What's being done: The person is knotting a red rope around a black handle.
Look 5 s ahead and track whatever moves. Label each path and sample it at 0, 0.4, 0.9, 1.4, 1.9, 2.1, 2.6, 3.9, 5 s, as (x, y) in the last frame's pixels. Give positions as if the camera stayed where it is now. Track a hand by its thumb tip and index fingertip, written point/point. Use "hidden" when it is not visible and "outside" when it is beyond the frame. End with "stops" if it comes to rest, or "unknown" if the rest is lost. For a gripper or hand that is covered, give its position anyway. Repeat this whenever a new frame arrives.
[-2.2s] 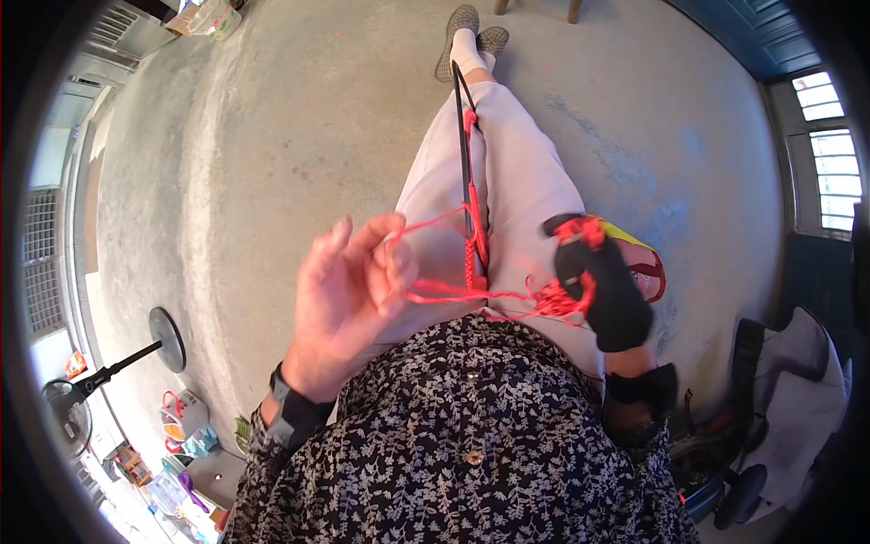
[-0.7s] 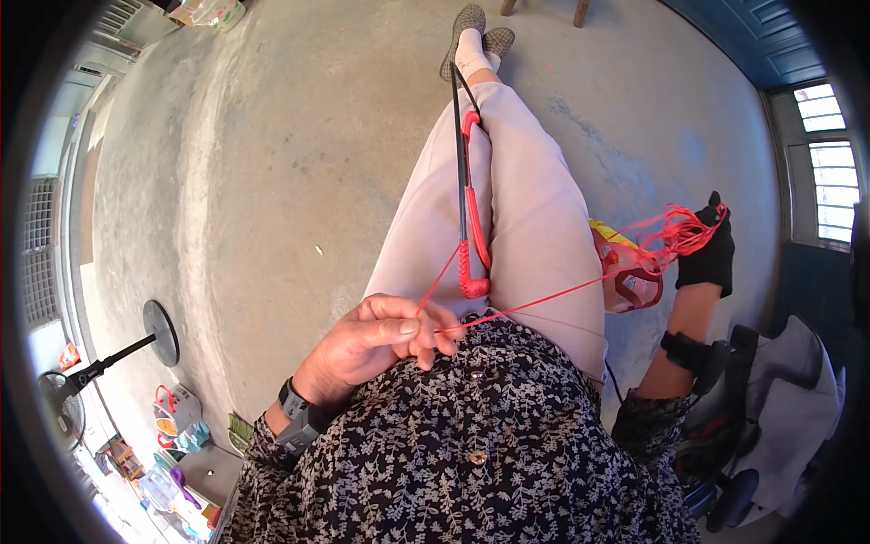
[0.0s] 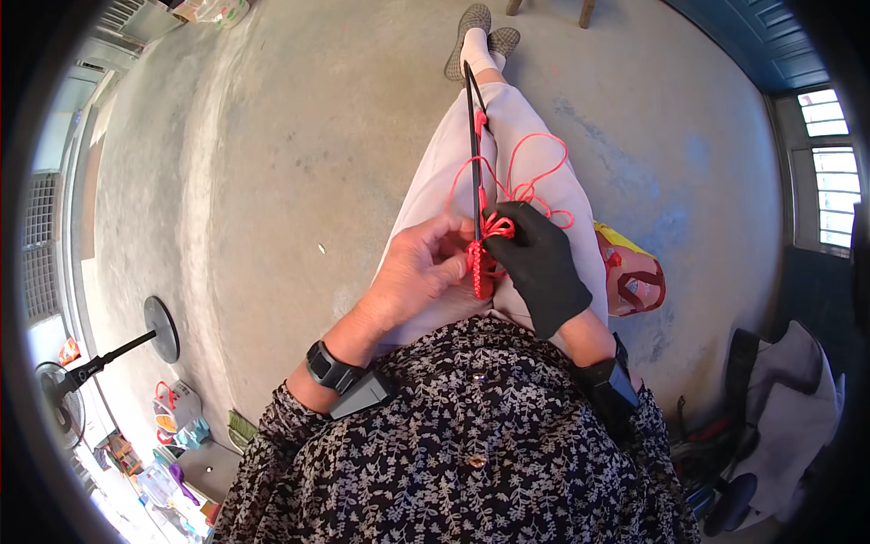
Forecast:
red rope: (498, 228) (423, 227) (130, 252) (122, 232) (475, 226) (471, 229) (437, 217) (480, 282) (450, 225)
left hand: (468, 255)/(473, 232) (389, 214)/(401, 216) (85, 223)/(97, 223) (83, 237)/(92, 205) (489, 272)/(478, 230) (487, 282)/(475, 235) (441, 264)/(453, 240) (378, 337)/(388, 344) (432, 224)/(436, 215)
right hand: (493, 241)/(490, 216) (517, 226)/(526, 191) (508, 197)/(494, 197) (439, 218)/(429, 214) (554, 217)/(527, 235) (546, 245)/(532, 237) (478, 264)/(483, 260) (465, 286)/(469, 287) (517, 227)/(509, 206)

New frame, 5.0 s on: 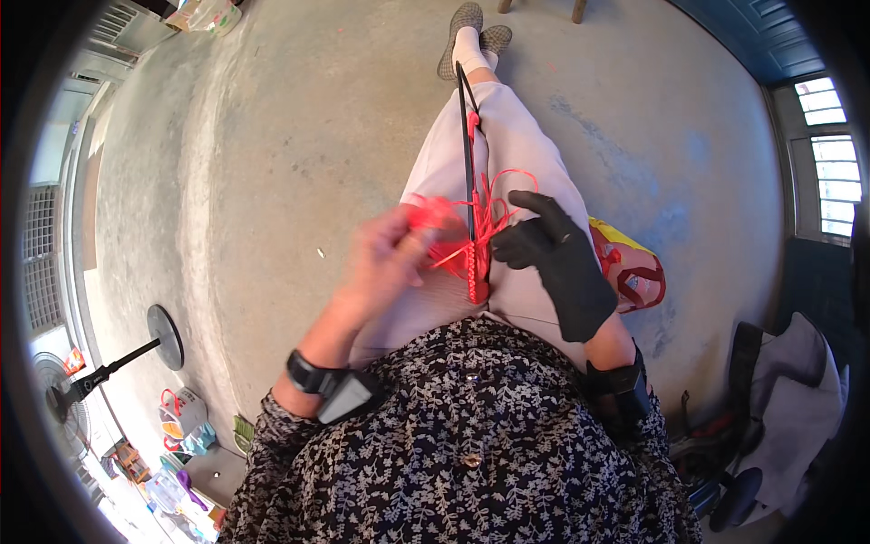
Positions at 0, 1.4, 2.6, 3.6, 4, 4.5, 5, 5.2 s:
red rope: (446, 228) (455, 234) (470, 252) (578, 326) (512, 301) (472, 279) stops
left hand: (428, 228)/(432, 218) (482, 271)/(464, 237) (454, 269)/(464, 241) (387, 203)/(471, 204) (378, 232)/(436, 231) (392, 279)/(422, 265) (415, 225)/(413, 200) (453, 242)/(455, 228)

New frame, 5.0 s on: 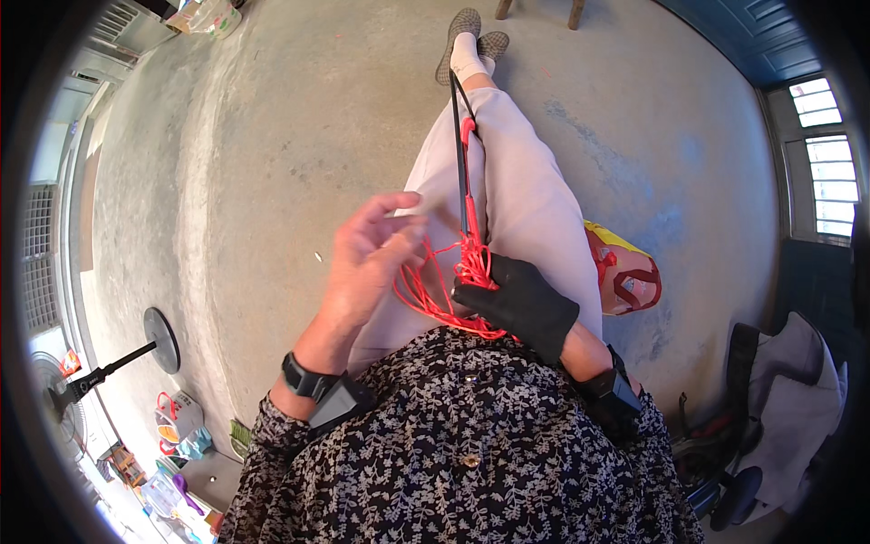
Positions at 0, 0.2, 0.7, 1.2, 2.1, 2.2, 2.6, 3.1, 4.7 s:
red rope: (465, 279) (471, 279) (474, 278) (547, 259) (543, 235) (545, 232) (540, 230) (528, 205) (467, 229)
left hand: (412, 226)/(411, 201) (450, 243)/(451, 229) (435, 273)/(438, 286) (401, 261)/(412, 273) (395, 282)/(430, 264) (389, 260)/(424, 221) (450, 235)/(466, 210) (463, 262)/(473, 238) (481, 267)/(464, 239)
right hand: (456, 293)/(460, 280) (454, 295)/(455, 279) (459, 290)/(464, 276) (590, 203)/(571, 205) (605, 197)/(579, 189) (602, 196)/(580, 189) (585, 187)/(566, 186) (535, 206)/(529, 192) (567, 224)/(543, 241)

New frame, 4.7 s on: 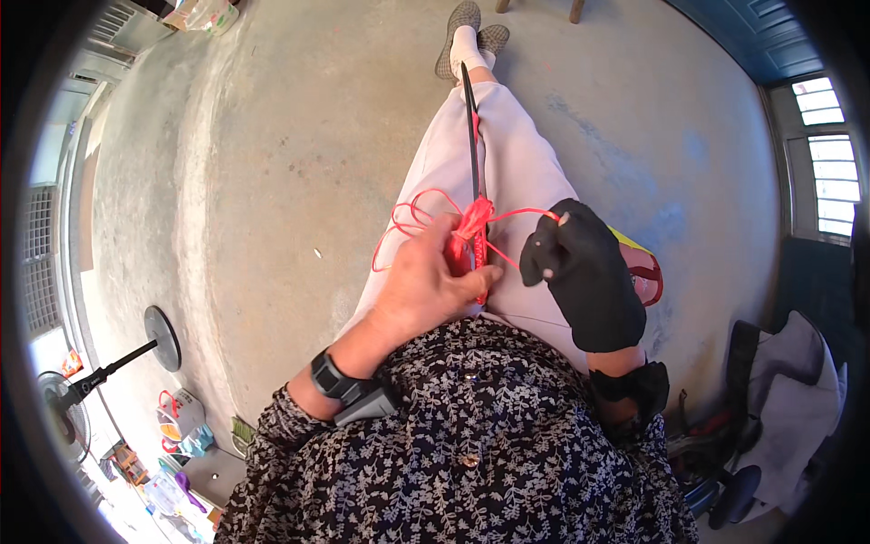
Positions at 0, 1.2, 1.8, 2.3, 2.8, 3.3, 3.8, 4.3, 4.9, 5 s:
red rope: (468, 228) (459, 230) (597, 273) (544, 289) (479, 265) (501, 295) (576, 218) (532, 224) (488, 236) (486, 235)
left hand: (482, 267)/(464, 238) (455, 265)/(450, 255) (469, 256)/(505, 233) (323, 219)/(381, 213) (377, 316)/(400, 312) (359, 299)/(377, 309) (357, 239)/(411, 210) (441, 216)/(444, 174) (466, 264)/(470, 243) (465, 264)/(470, 243)
right hand: (570, 225)/(545, 243) (485, 246)/(482, 236) (577, 241)/(572, 240) (582, 223)/(556, 241) (459, 278)/(464, 276) (513, 227)/(500, 239) (652, 177)/(614, 171) (540, 207)/(539, 210) (488, 246)/(484, 214) (485, 246)/(484, 214)

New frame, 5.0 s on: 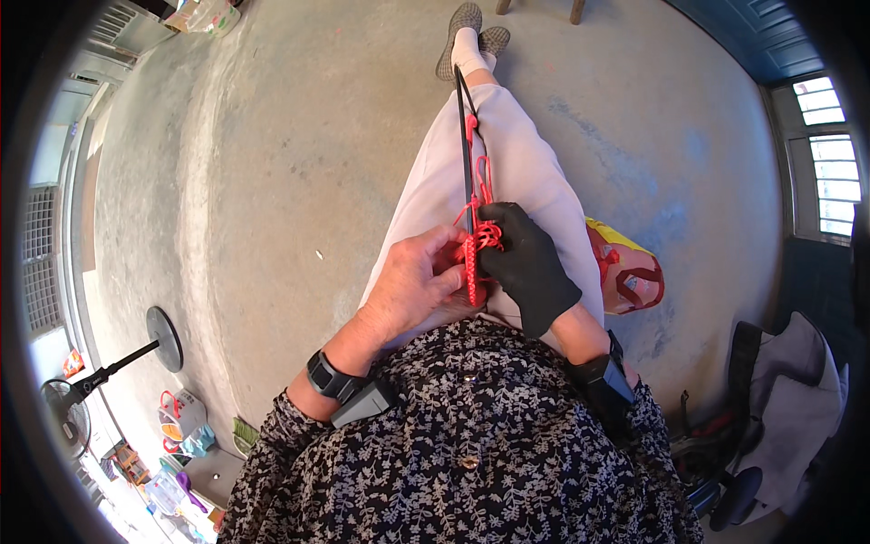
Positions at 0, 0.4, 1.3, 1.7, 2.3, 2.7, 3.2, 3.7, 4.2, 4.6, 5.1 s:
red rope: (485, 237) (417, 220) (302, 174) (461, 237) (409, 207) (464, 233) (635, 335) (470, 292) (452, 301) (452, 313) (461, 306)
left hand: (465, 265)/(469, 244) (396, 211)/(404, 199) (219, 203)/(255, 185) (489, 267)/(473, 237) (387, 218)/(395, 198) (447, 236)/(455, 203) (432, 193)/(502, 194) (406, 276)/(424, 284) (445, 224)/(456, 232) (452, 251)/(456, 257) (406, 252)/(427, 270)
right hand: (485, 247)/(483, 215) (509, 227)/(507, 204) (503, 199)/(489, 205) (536, 229)/(525, 231) (522, 231)/(509, 216) (501, 252)/(493, 228) (749, 286)/(703, 249) (454, 305)/(476, 283) (472, 315)/(473, 290) (465, 332)/(474, 305) (472, 270)/(466, 277)

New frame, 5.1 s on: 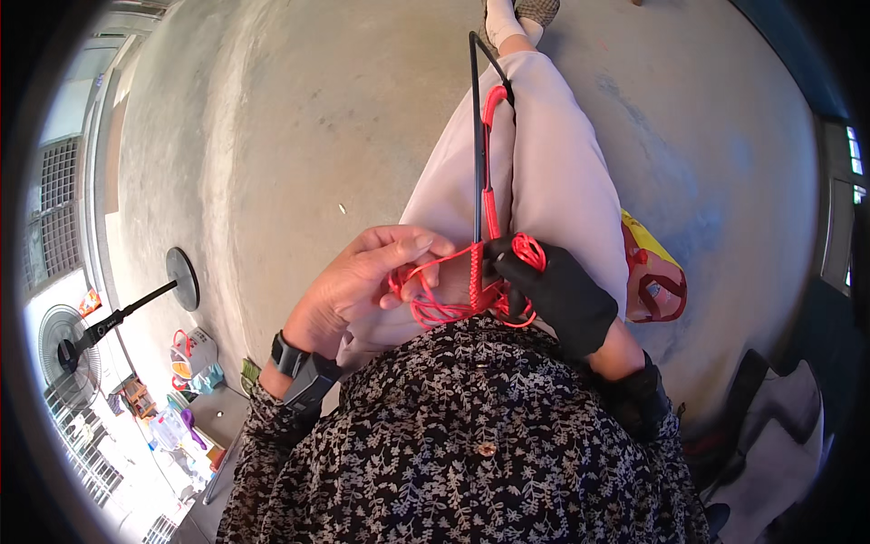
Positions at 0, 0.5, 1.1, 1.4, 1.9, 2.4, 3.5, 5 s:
red rope: (476, 296) (484, 301) (651, 234) (565, 207) (454, 225) hidden (482, 226) (643, 434)
black metal handle frame: (483, 180) (481, 191) (480, 180) (499, 170) (497, 172) (497, 172) (502, 165) (494, 174)
left hand: (424, 234)/(446, 253) (421, 291)/(432, 305) (416, 272)/(461, 265) (473, 235)/(492, 215) (437, 211)/(450, 205) unknown
right hand: (494, 260)/(487, 263) (498, 241)/(488, 254) (688, 213)/(678, 196) (558, 232)/(566, 209) (561, 218)/(565, 184) (473, 221)/(472, 198) (608, 247)/(582, 269) (744, 384)/(724, 380)

